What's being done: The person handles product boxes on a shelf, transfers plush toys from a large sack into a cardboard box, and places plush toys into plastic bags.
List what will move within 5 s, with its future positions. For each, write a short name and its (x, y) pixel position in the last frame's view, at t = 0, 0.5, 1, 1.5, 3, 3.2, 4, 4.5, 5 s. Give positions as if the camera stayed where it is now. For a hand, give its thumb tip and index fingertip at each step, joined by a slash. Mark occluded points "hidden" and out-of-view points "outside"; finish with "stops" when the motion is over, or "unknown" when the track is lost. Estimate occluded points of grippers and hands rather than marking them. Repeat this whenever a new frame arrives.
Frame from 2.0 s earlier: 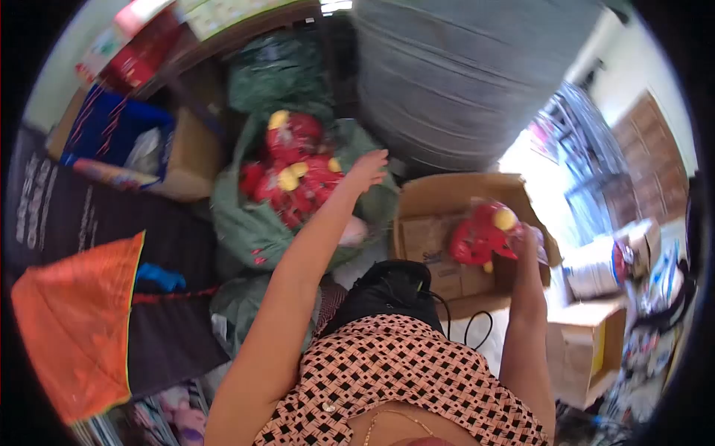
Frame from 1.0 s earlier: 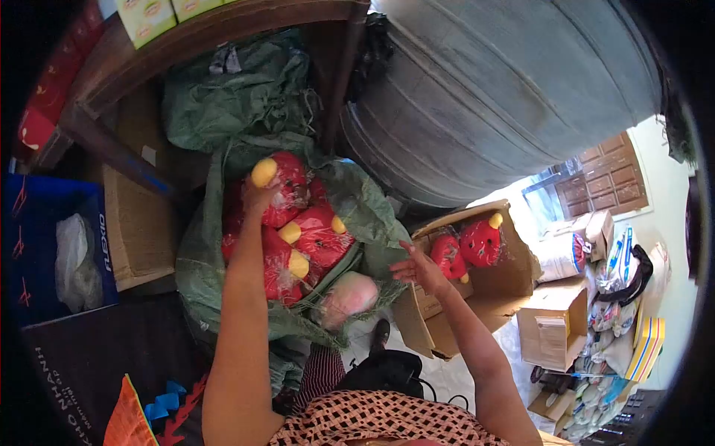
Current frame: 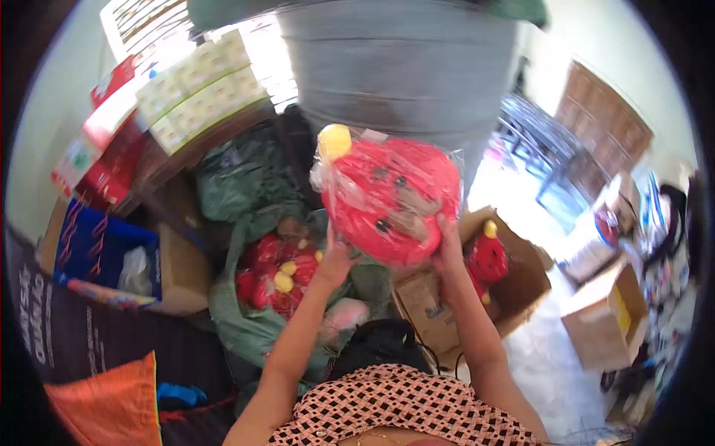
red plush toy in plastic wrap: (389, 198) (467, 222) (506, 283) (489, 303) stops
red plush toy in plastic wrap: (271, 290) (271, 290) (271, 290) (271, 290) (288, 212) (324, 223) (487, 249) (515, 199) (513, 243)
left hand: (340, 233)/(339, 215) (453, 234)/(454, 219) (441, 261)/(430, 259) (308, 292)/(309, 291) (256, 293)/(237, 243) (321, 265)/(276, 209) (442, 264)/(457, 247) (502, 204)/(506, 199) (455, 242)/(446, 239)
right hand: (438, 218)/(434, 205) (563, 276)/(558, 252) (548, 286)/(559, 283) (484, 286)/(482, 285) (307, 170)/(280, 177) (339, 189)/(325, 180) (581, 279)/(603, 255) (613, 237)/(609, 226) (535, 254)/(529, 250)

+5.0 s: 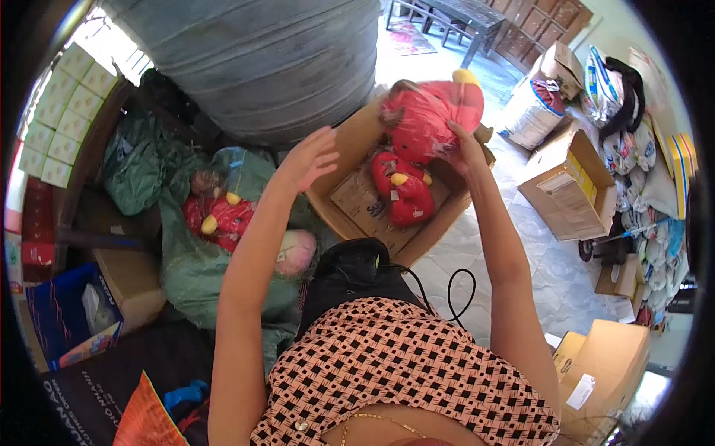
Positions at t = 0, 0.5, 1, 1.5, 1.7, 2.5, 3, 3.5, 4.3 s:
red plush toy in plastic wrap: (433, 117) (447, 161) (404, 206) stops
red plush toy in plastic wrap: (231, 221) (231, 221) (231, 221) (230, 215) (240, 216) (223, 210) (343, 155) (400, 108) (364, 85)
left hand: (329, 133)/(327, 132) (262, 267)/(270, 267) (223, 255)/(226, 254) (209, 221)/(195, 217) (221, 227)/(210, 223) (217, 262)/(204, 238) unknown
right hand: (451, 121)/(444, 119) (460, 157)/(454, 171) (343, 209)/(342, 207) (288, 236)/(289, 233) (303, 236)/(306, 233) (238, 185)/(235, 199) (362, 149)/(361, 134) (437, 122)/(420, 116) (432, 110)/(414, 88)

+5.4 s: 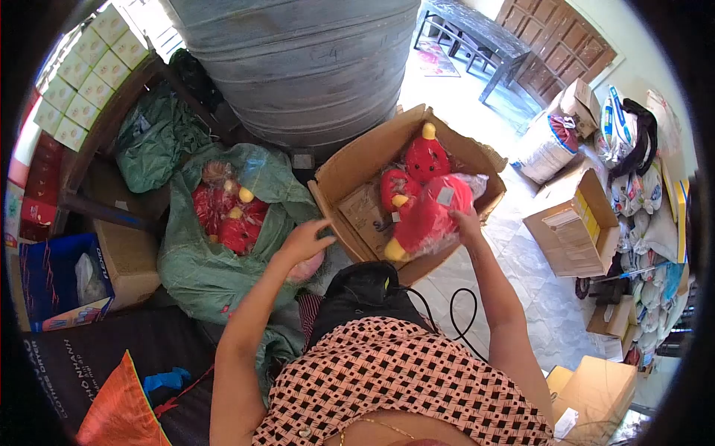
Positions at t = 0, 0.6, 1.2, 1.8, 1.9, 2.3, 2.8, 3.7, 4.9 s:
red plush toy in plastic wrap: (433, 214) (424, 174) (388, 180) stops
red plush toy in plastic wrap: hidden hidden (231, 207) (242, 206) (244, 204) (220, 210) (293, 149) (360, 115) (431, 177)
left hand: (332, 242)/(330, 222) (290, 315)/(287, 312) (233, 246)/(229, 240) (211, 255)/(214, 250) (208, 263)/(212, 259) (200, 242)/(215, 238) (249, 182)/(253, 170) (275, 131)/(311, 119) (278, 323)/(282, 324)
right hand: (451, 211)/(457, 196) (453, 175)/(468, 176) (368, 215)/(363, 213) (244, 190)/(251, 191) (244, 185)/(251, 185) (242, 201)/(242, 206) (349, 233)/(337, 218) (440, 120)/(451, 83) (472, 153)/(475, 153)

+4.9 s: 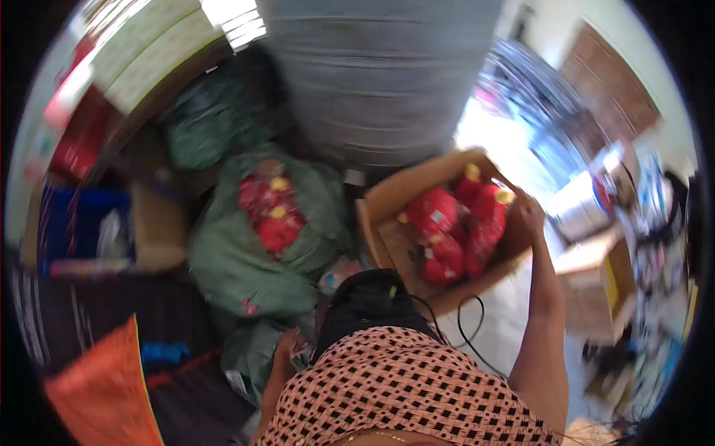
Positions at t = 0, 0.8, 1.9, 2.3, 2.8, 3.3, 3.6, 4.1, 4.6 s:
red plush toy in plastic wrap: (278, 229) (286, 228) (295, 150) (423, 89) (425, 105) (408, 154) (396, 202) (446, 262) (500, 228)
left hand: (297, 328)/(300, 330) (267, 233)/(266, 230) (236, 175)/(231, 170) (329, 173)/(335, 146) (305, 293)/(409, 200) (346, 290)/(360, 243) (351, 269)/(362, 253) (331, 303)/(331, 301) (312, 347)/(312, 348)
right hand: (520, 206)/(522, 206) (333, 226)/(335, 225) (387, 255)/(384, 244) (497, 229)/(497, 174) (503, 300)/(552, 303) (486, 324)/(552, 302) (483, 276)/(464, 257) (485, 270)/(482, 262) (524, 245)/(522, 240)

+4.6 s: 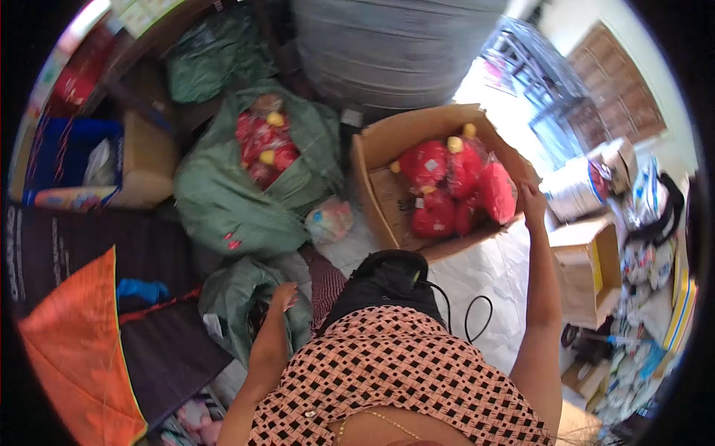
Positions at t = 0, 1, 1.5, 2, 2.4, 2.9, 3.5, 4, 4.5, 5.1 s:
red plush toy in plastic wrap: hidden hidden (225, 187) (227, 181) (245, 151) (347, 175) (443, 162) (443, 189) (393, 132) (390, 183)
left hand: (295, 282)/(295, 284) (213, 150)/(199, 140) (180, 193)/(186, 187) (175, 186)/(180, 183) (193, 171)/(185, 174) (313, 149)/(317, 148) (440, 75)/(445, 86) (457, 139)/(470, 119) (314, 122)/(323, 83) (306, 188)/(323, 175)
right hand: (523, 185)/(520, 182) (348, 188)/(352, 187) (209, 160)/(213, 161) (215, 163)/(217, 159) (250, 135)/(250, 129) (348, 142)/(352, 138) (497, 173)/(511, 98) (478, 132)/(516, 72) (486, 160)/(456, 146) (457, 188)/(442, 177)

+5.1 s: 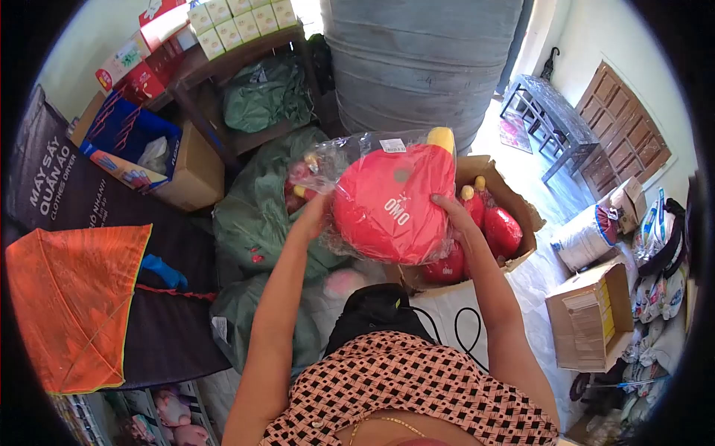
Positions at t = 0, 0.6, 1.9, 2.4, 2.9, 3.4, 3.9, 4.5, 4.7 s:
red plush toy in plastic wrap: (393, 203) (500, 261) (441, 180) (437, 152) (448, 183) (459, 216) (408, 223) stops
left hand: (326, 185)/(340, 185) (283, 372)/(290, 374) (428, 167)/(427, 143) (445, 88)/(449, 85) (400, 119)/(395, 101) (305, 385)/(306, 389) (302, 358)/(304, 359) (318, 296)/(319, 298) (333, 284)/(334, 283)
right hand: (439, 196)/(429, 191) (513, 260)/(514, 261) (502, 189)/(490, 184) (532, 163)/(531, 120) (500, 145)/(492, 140) (463, 173)/(463, 171) (443, 233)/(443, 232) (444, 305)/(441, 308) (436, 342)/(435, 343)

